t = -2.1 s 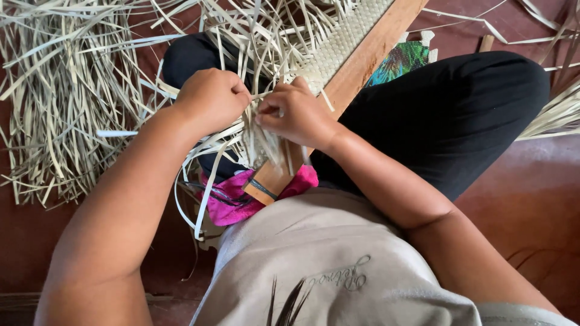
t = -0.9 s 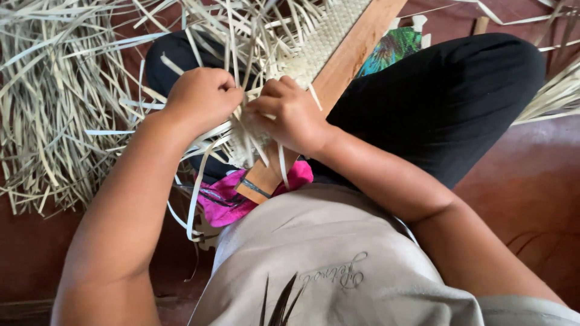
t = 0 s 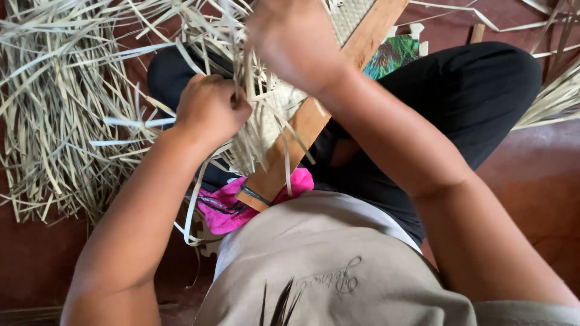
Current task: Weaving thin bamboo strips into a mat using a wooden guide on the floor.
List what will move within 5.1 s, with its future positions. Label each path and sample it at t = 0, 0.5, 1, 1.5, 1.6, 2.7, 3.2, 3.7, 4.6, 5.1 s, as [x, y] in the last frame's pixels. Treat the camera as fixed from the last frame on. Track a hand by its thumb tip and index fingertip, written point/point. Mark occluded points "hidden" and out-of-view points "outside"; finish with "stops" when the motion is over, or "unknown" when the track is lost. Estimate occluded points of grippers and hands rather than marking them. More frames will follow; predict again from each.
bamboo strips of the partly woven mat: [254, 91] [254, 91] [257, 98] [261, 90] [257, 87] [266, 94] [257, 84] [267, 88] [273, 97] [267, 84]
left hand: [242, 99]/[232, 108] [250, 101]/[245, 103] [248, 99]/[247, 101] [256, 92]/[251, 102] [254, 98]/[249, 103] [257, 93]/[258, 106] [258, 95]/[249, 100] [265, 92]/[252, 101] [262, 96]/[252, 100] [265, 98]/[257, 82]
right hand: [261, 37]/[264, 34] [264, 98]/[265, 88] [257, 120]/[254, 116] [271, 100]/[273, 95] [269, 78]/[273, 79] [273, 121]/[270, 111] [274, 65]/[267, 58] [283, 126]/[294, 135] [278, 128]/[276, 133] [276, 88]/[274, 83]

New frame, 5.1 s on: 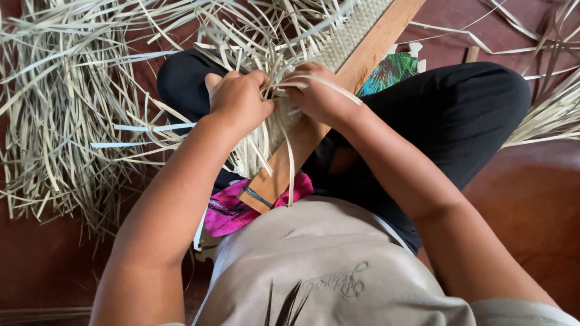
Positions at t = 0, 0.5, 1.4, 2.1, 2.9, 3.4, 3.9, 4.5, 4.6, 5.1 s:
bamboo strips of the partly woven mat: [275, 89] [273, 90] [278, 96] [264, 105] [250, 99] [249, 99] [251, 101] [254, 101] [256, 102] [261, 98]
left hand: [273, 103]/[265, 87] [275, 100]/[264, 83] [275, 112]/[258, 102] [244, 119]/[238, 106] [230, 101]/[234, 107] [241, 101]/[233, 107] [237, 106]/[237, 106] [243, 101]/[242, 104] [244, 100]/[243, 103] [248, 105]/[243, 104]
right hand: [285, 93]/[283, 89] [274, 93]/[278, 88] [159, 219]/[163, 205] [217, 199]/[187, 194] [254, 97]/[247, 99] [252, 95]/[252, 92] [258, 109]/[256, 104] [264, 120]/[259, 105] [261, 115]/[258, 111] [277, 72]/[280, 68]

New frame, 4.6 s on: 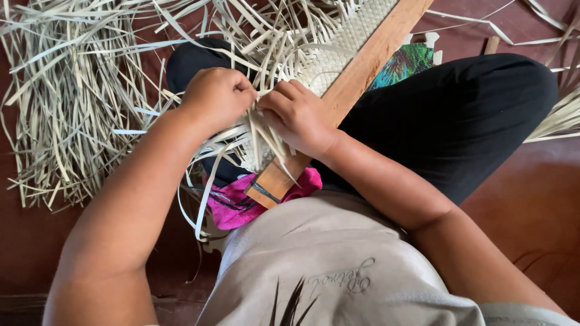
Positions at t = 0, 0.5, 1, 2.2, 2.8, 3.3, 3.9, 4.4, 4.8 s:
bamboo strips of the partly woven mat: [259, 96] [264, 92] [261, 90] [260, 81] [265, 83] [265, 86] [271, 87] [273, 88] [274, 83]
left hand: [247, 95]/[246, 98] [252, 99]/[246, 98] [251, 94]/[251, 96] [258, 90]/[255, 86] [258, 87]/[248, 95] [257, 86]/[250, 94] [264, 86]/[251, 92] [270, 90]/[257, 90] [266, 87]/[252, 87]
right hand: [264, 109]/[261, 105] [280, 66]/[283, 61] [265, 101]/[267, 94] [275, 76]/[270, 71] [274, 81]/[273, 74] [272, 107]/[266, 104] [289, 109]/[281, 92] [295, 27]/[290, 28] [279, 81]/[282, 68]

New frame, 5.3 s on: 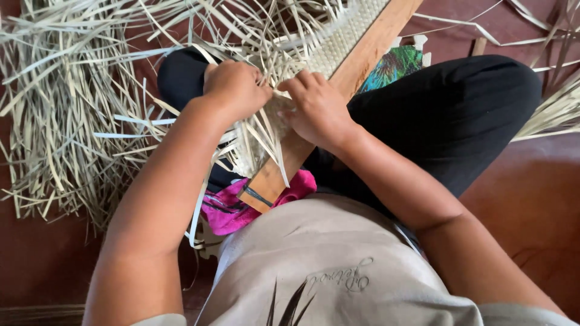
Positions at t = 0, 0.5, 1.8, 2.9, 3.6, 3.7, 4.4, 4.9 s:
bamboo strips of the partly woven mat: [274, 87] [272, 81] [279, 83] [286, 93] [280, 87] [283, 86] [259, 131] [256, 117]
left hand: [265, 88]/[253, 94] [270, 92]/[255, 96] [272, 93]/[268, 92] [279, 87]/[273, 89] [272, 98]/[272, 90] [274, 96]/[273, 87] [256, 79]/[250, 89] [249, 105]/[248, 104]
right hand: [284, 110]/[282, 90] [292, 9]/[302, 8] [301, 78]/[288, 75] [304, 145]/[292, 151] [293, 86]/[280, 83] [295, 86]/[283, 79] [235, 118]/[220, 121] [242, 97]/[231, 93]

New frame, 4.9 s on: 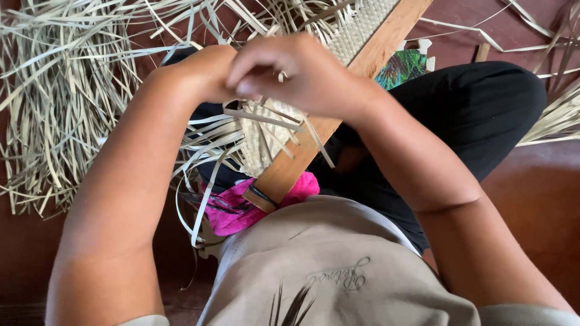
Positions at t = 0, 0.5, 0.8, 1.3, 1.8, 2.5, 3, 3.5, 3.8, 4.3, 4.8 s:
bamboo strips of the partly woven mat: [259, 109] [264, 92] [261, 86] [268, 90] [258, 84] [261, 88] [263, 87] [267, 82] [264, 80] [269, 84] [266, 77]
left hand: [253, 97]/[251, 96] [249, 98]/[244, 96] [245, 93]/[245, 93] [254, 91]/[251, 95] [239, 93]/[250, 89] [253, 89]/[244, 95] [252, 86]/[248, 88] [257, 86]/[250, 91] [253, 81]/[247, 86] [259, 81]/[246, 88] [259, 84]/[254, 83]
right hand: [246, 87]/[235, 82] [296, 66]/[290, 64] [320, 42]/[320, 39] [292, 75]/[283, 84] [267, 94]/[269, 88] [284, 106]/[272, 89] [277, 97]/[271, 94] [280, 81]/[275, 77] [272, 78]/[273, 69] [288, 103]/[274, 90] [283, 64]/[276, 54]

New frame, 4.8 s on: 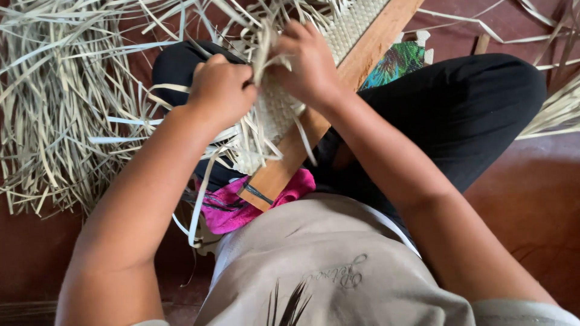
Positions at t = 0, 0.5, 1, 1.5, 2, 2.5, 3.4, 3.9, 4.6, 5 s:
bamboo strips of the partly woven mat: [259, 81] [263, 82] [266, 90] [265, 85] [262, 82] [267, 86] [275, 86] [280, 88] [276, 82] [271, 79]
left hand: [252, 89]/[248, 88] [256, 87]/[246, 90] [258, 88]/[246, 90] [255, 98]/[249, 97] [251, 91]/[249, 80] [258, 89]/[244, 89] [264, 87]/[255, 84] [270, 88]/[261, 84] [269, 89]/[265, 68] [263, 83]/[266, 80]
right hand: [275, 69]/[269, 59] [271, 82]/[274, 80] [281, 104]/[269, 96] [271, 77]/[267, 70] [276, 87]/[273, 73] [275, 112]/[273, 94] [320, 49]/[326, 39] [293, 105]/[291, 105] [285, 84]/[279, 72] [279, 83]/[274, 76]

